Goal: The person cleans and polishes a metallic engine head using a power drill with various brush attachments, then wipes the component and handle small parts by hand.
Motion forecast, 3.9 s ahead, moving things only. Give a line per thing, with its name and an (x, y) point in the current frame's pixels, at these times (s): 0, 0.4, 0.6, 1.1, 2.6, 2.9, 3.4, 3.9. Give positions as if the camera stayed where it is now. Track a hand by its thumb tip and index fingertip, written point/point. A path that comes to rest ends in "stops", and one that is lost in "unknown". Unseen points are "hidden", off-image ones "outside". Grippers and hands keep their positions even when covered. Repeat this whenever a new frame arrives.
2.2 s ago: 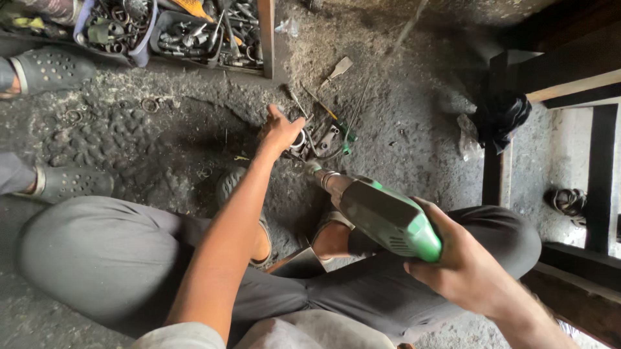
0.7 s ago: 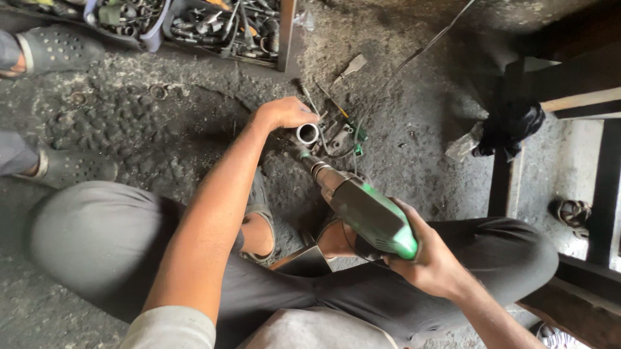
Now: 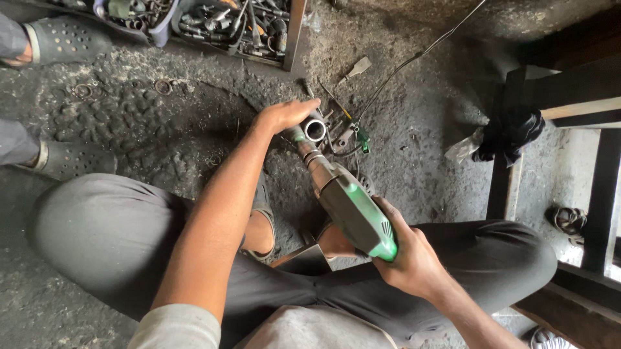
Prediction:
green power drill: (349, 202) (377, 215) (381, 197) (358, 163) (365, 152) (369, 151) (373, 149) (435, 196)
metal engine head: (320, 134) (318, 134) (324, 129) (306, 133) (311, 140) (310, 140) (313, 140) (318, 136)
wire cup brush attachment: (294, 133) (305, 157) (297, 131) (287, 113) (281, 127) (285, 124) (298, 125) (399, 149)
left hand: (317, 104)/(317, 124) (298, 86)/(301, 87) (290, 85)/(298, 85) (279, 95)/(291, 85) (280, 100)/(294, 91) (278, 101)/(290, 96) (286, 101)/(297, 93) (318, 115)/(306, 119)
right hand: (378, 257)/(380, 193) (399, 279)/(397, 215) (403, 262)/(403, 195) (376, 214)/(378, 152) (395, 199)/(378, 149) (401, 200)/(384, 144) (395, 196)/(381, 142) (507, 233)/(449, 183)

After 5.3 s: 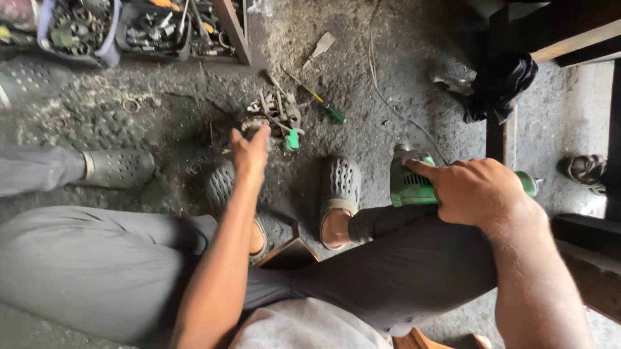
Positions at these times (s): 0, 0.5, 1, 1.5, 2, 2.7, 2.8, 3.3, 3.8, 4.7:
green power drill: (415, 182) (400, 176) (335, 225) (333, 235) (333, 231) (328, 231) (331, 232) (317, 224) (303, 219) (312, 236)
metal engine head: (272, 116) (283, 139) stops
wire cup brush attachment: (401, 149) (379, 137) (268, 159) (275, 178) (273, 172) (272, 171) (274, 172) (269, 166) (256, 159) (271, 177)
left hand: (265, 131)/(241, 132) (291, 174)/(281, 178) (286, 185)/(306, 187) (318, 190)/(316, 195) (310, 181)/(310, 187) (310, 182)/(309, 185) (313, 184)/(310, 188) (299, 176)/(301, 179) (287, 174)/(291, 178) (302, 191)/(304, 196)
right hand: (461, 203)/(411, 160) (451, 196)/(395, 153) (391, 241)/(335, 229) (369, 252)/(334, 226) (360, 243)/(331, 223) (359, 247)/(323, 223) (360, 248)/(323, 224) (348, 243)/(313, 213) (333, 238)/(299, 209) (347, 272)/(302, 225)

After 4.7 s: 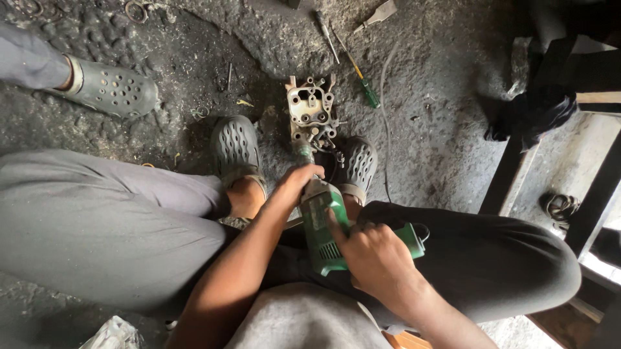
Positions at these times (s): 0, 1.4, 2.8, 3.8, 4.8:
green power drill: (324, 221) (399, 168) (406, 143) (404, 142) (393, 135)
wire cup brush attachment: (303, 149) (332, 139) (326, 120) (332, 105) (323, 88)
left hand: (317, 170)/(317, 176) (366, 132)/(376, 140) (365, 114)/(375, 117) (366, 107)/(375, 111) (359, 100)/(373, 101)
right hand: (362, 268)/(328, 209) (423, 212)/(417, 161) (434, 187)/(427, 136) (431, 188)/(424, 121) (422, 183)/(411, 120)

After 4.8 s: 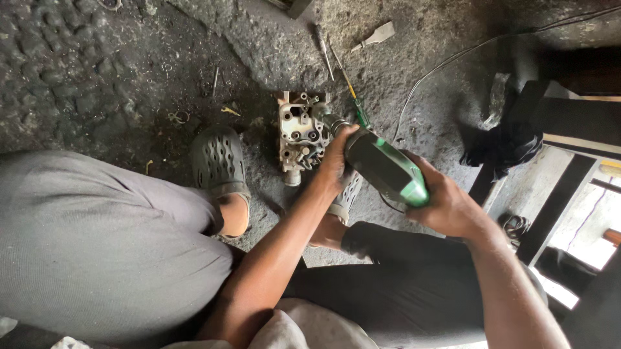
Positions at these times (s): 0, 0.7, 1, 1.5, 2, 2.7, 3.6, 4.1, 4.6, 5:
green power drill: (382, 165) (357, 164) (361, 161) (352, 157) (350, 155) (366, 167) (361, 180) (349, 211) (342, 224) (342, 234)
wire cup brush attachment: (319, 112) (300, 102) (297, 102) (277, 111) (277, 107) (285, 129) (285, 151) (286, 174) (300, 165) (295, 176)
left hand: (352, 127)/(364, 129) (331, 122)/(345, 126) (331, 123)/(343, 127) (319, 123)/(329, 128) (316, 119)/(328, 123) (328, 134)/(339, 139) (322, 150)/(333, 155) (316, 177)/(328, 186) (321, 178)/(326, 185) (318, 190)/(326, 198)
right hand: (407, 215)/(401, 153) (386, 210)/(376, 147) (391, 208)/(380, 146) (380, 200)/(365, 147) (379, 198)/(364, 143) (397, 207)/(382, 160) (395, 223)/(371, 166) (389, 251)/(360, 197) (382, 263)/(356, 201) (391, 269)/(357, 210)

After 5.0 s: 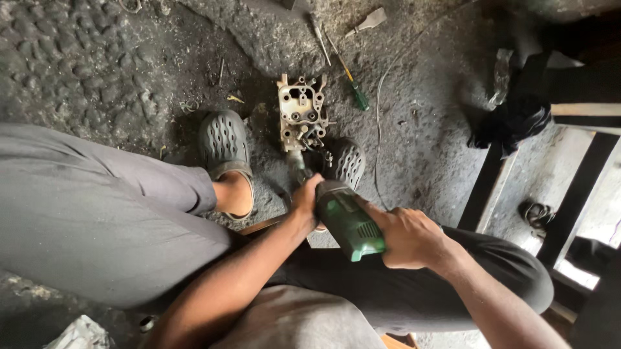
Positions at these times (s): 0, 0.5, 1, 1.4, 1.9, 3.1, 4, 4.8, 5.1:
green power drill: (346, 217) (324, 204) (315, 189) (315, 202) (330, 175) (363, 220) (368, 222) (368, 220) (372, 215)
wire cup brush attachment: (295, 160) (241, 99) (228, 102) (244, 92) (267, 79) (337, 34) stops
thin wire brush attachment: (320, 40) (320, 40) (320, 40) (320, 40) (320, 40) (320, 40) (375, 135) (354, 131) (362, 124)
left hand: (324, 176)/(332, 184) (277, 133)/(281, 139) (281, 128)/(274, 125) (290, 127)/(286, 129) (295, 125)/(292, 125) (333, 49)/(318, 55) (366, 140)/(367, 150) (351, 140)/(356, 152) (357, 135)/(362, 150)
right hand: (395, 250)/(359, 192) (358, 238)/(343, 191) (359, 208)/(340, 178) (353, 240)/(345, 187) (378, 220)/(355, 170) (381, 256)/(383, 222) (381, 259)/(383, 226) (390, 261)/(387, 221) (395, 258)/(391, 220)

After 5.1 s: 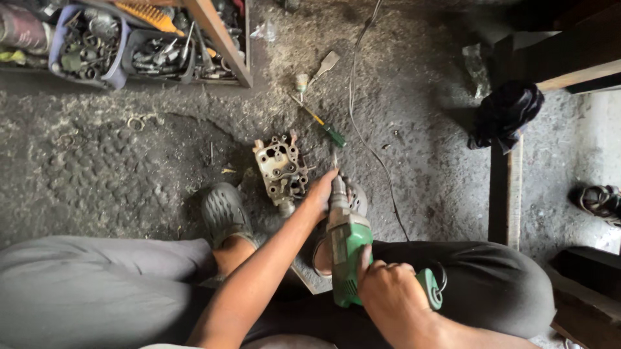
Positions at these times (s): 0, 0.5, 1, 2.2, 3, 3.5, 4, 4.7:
green power drill: (349, 247) (285, 249) (290, 242) (322, 290) (328, 243) (335, 272) (330, 234) (369, 168)
thin wire brush attachment: (336, 159) (222, 187) hidden (259, 205) (272, 195) hidden hidden (288, 187)
left hand: (337, 168)/(347, 180) (267, 196)/(271, 198) (274, 203)/(276, 206) (300, 220)/(299, 225) (307, 201)/(323, 207) (311, 229)/(329, 236) (296, 205)/(317, 208) (315, 210)/(329, 217)
right hand: (381, 286)/(369, 247) (309, 266)/(287, 241) (311, 277)/(286, 232) (387, 333)/(353, 281) (363, 280)/(337, 220) (377, 318)/(349, 244) (360, 268)/(345, 216) (387, 193)/(390, 186)

